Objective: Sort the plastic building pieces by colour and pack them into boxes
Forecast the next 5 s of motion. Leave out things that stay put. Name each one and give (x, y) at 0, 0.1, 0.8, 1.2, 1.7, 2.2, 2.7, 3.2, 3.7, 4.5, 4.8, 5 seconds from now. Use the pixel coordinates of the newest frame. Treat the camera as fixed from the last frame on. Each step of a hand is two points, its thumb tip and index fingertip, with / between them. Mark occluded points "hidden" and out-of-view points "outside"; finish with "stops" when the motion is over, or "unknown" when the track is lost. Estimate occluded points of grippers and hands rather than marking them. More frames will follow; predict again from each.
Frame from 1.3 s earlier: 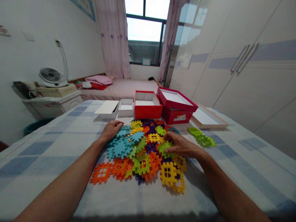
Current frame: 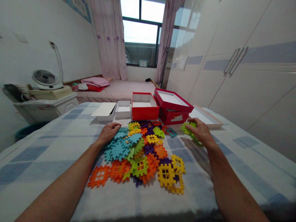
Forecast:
solid green building piece: (189, 128) (195, 130) (206, 139) stops
green building piece: (159, 132) (159, 132) (157, 131) (159, 128) (193, 123) hidden hidden hidden hidden hidden hidden hidden
green building piece: (138, 146) (138, 146) (138, 146) (138, 146) (138, 146) (138, 146) (148, 144) (131, 156) (133, 160) (183, 125) (188, 133) hidden
green window building piece: (140, 166) (140, 166) (140, 166) (140, 166) (140, 166) (140, 166) (140, 166) (139, 169) (133, 166) (184, 126) (189, 133) hidden
right hand: (185, 126)/(186, 123) (194, 125)/(195, 122) (159, 137)/(156, 130) (162, 129)/(160, 132) (195, 123)/(194, 124) (154, 139)/(149, 133) (147, 143)/(144, 144) (142, 166)/(138, 159) (132, 163)/(131, 162) (183, 123)/(183, 120) (190, 124)/(190, 120) (161, 136)/(159, 136)

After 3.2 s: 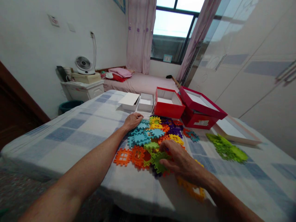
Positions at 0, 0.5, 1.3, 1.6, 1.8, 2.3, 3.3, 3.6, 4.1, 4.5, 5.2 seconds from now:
green building piece: (153, 147) (154, 152) (211, 132) (213, 141) hidden hidden hidden hidden hidden hidden hidden
green window building piece: (159, 162) (154, 158) (212, 133) (214, 142) hidden hidden hidden hidden hidden hidden hidden
green building piece: (151, 161) (151, 161) (151, 161) (151, 161) (151, 161) (149, 158) (162, 117) (156, 120) (159, 122) (156, 123) (149, 119)
yellow frame building piece: (155, 120) (155, 120) (155, 120) (155, 120) (155, 120) (155, 120) (155, 120) (155, 123) (152, 126) stops
right hand: (163, 161)/(160, 153) (154, 155)/(153, 153) (212, 129)/(211, 126) (219, 132)/(219, 128) (187, 137)/(184, 136) (148, 162)/(149, 153) (165, 119)/(161, 113) (157, 118)/(156, 118) (165, 128)/(163, 128) (162, 122)/(161, 123) (151, 122)/(151, 117)

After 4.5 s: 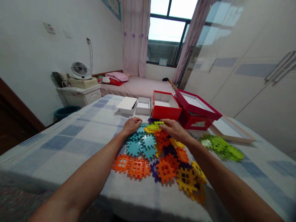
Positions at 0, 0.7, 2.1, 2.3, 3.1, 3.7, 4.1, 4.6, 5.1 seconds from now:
green building piece: (155, 126) (148, 123) (203, 133) (202, 133) hidden hidden hidden hidden hidden
green window building piece: hidden hidden (156, 125) (156, 125) (156, 125) (155, 123) (154, 124) (155, 124) (152, 120)
teal frame building piece: (192, 138) (192, 138) (192, 138) (192, 138) hidden hidden hidden (161, 126) (156, 124)
left hand: (141, 121)/(143, 122) (141, 122)/(145, 121) (147, 126)/(150, 124) (147, 126)/(150, 125) (147, 126)/(150, 126) (147, 121)/(148, 124) (147, 123)/(149, 124) (147, 124)/(150, 124) (150, 124)/(152, 122)
right hand: (161, 125)/(159, 126) (150, 125)/(149, 121) (214, 133)/(207, 127) (210, 131)/(205, 129) unknown

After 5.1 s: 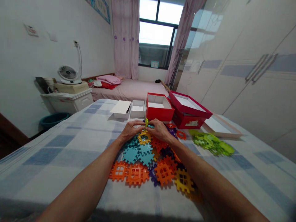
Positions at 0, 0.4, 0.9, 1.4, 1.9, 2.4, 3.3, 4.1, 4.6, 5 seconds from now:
green window building piece: (147, 123) (184, 123) (198, 133) hidden hidden hidden hidden hidden hidden hidden
teal frame building piece: (151, 126) (194, 126) (213, 130) (186, 139) (186, 139) (171, 138) (140, 138) stops
yellow frame building piece: (144, 138) (145, 137) (145, 137) (145, 137) (145, 137) (145, 136) (205, 172) (191, 183) (190, 185) (214, 181)
yellow window building piece: (184, 181) (184, 181) (184, 181) (184, 181) (184, 181) (184, 181) (184, 181) (189, 182) (189, 185) (212, 179)
yellow frame building piece: (196, 191) (196, 191) (196, 191) (196, 191) (196, 191) (196, 191) (196, 191) (198, 193) (197, 195) (219, 186)
yellow window building piece: (196, 172) (196, 172) (196, 172) (196, 172) (196, 172) (200, 172) (207, 174) (195, 185) (193, 188) (217, 183)
left hand: (145, 128)/(147, 125) (142, 125)/(143, 124) (135, 123)/(136, 122) (135, 124)/(136, 123) (134, 123)/(137, 122) (134, 124)/(137, 123) (135, 125)/(137, 124) stops
right hand: (146, 127)/(146, 125) (189, 126)/(186, 124) (206, 128)/(208, 128) (188, 130)/(178, 134) (186, 132)/(178, 134) (145, 136)/(142, 126) (202, 174)/(203, 162) (190, 191)/(195, 175) (193, 192)/(192, 176) (217, 181)/(215, 173)

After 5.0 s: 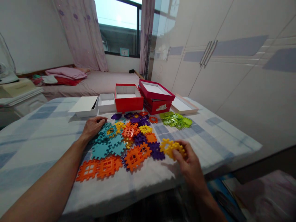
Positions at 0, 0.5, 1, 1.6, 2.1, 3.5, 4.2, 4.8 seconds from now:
yellow frame building piece: (171, 148) (204, 123) stops
yellow window building piece: (169, 147) (204, 123) (205, 125) (205, 125) (205, 125) hidden hidden hidden
yellow frame building piece: (174, 150) (205, 124) (206, 126) (206, 126) (206, 126) hidden hidden hidden
yellow window building piece: (172, 149) (204, 123) (205, 125) (205, 125) (205, 125) hidden hidden hidden
yellow window building piece: (146, 129) (146, 129) (146, 129) (146, 130) (149, 128) (196, 123) stops
right hand: (176, 148)/(176, 142) (208, 121)/(211, 119) (185, 119)/(184, 115) (144, 130)/(147, 127) (148, 129)/(150, 127) (160, 115)/(158, 112) (138, 133)/(136, 128) (124, 147)/(121, 131)

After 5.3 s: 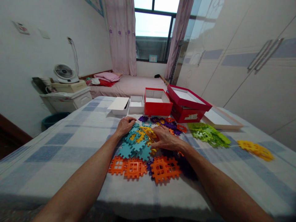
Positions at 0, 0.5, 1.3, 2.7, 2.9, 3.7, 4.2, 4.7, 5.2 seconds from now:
yellow building piece: (147, 131) (146, 126) (144, 129) (143, 136) (143, 135) (150, 122) (242, 131) (228, 128) (238, 139)
right hand: (150, 147)/(149, 137) (154, 132)/(150, 127) (142, 139)/(141, 128) (142, 143)/(146, 132) (143, 142)/(147, 132) (155, 128)/(154, 122) (238, 134)/(244, 130) (227, 131)/(229, 126) (160, 124)/(162, 120)

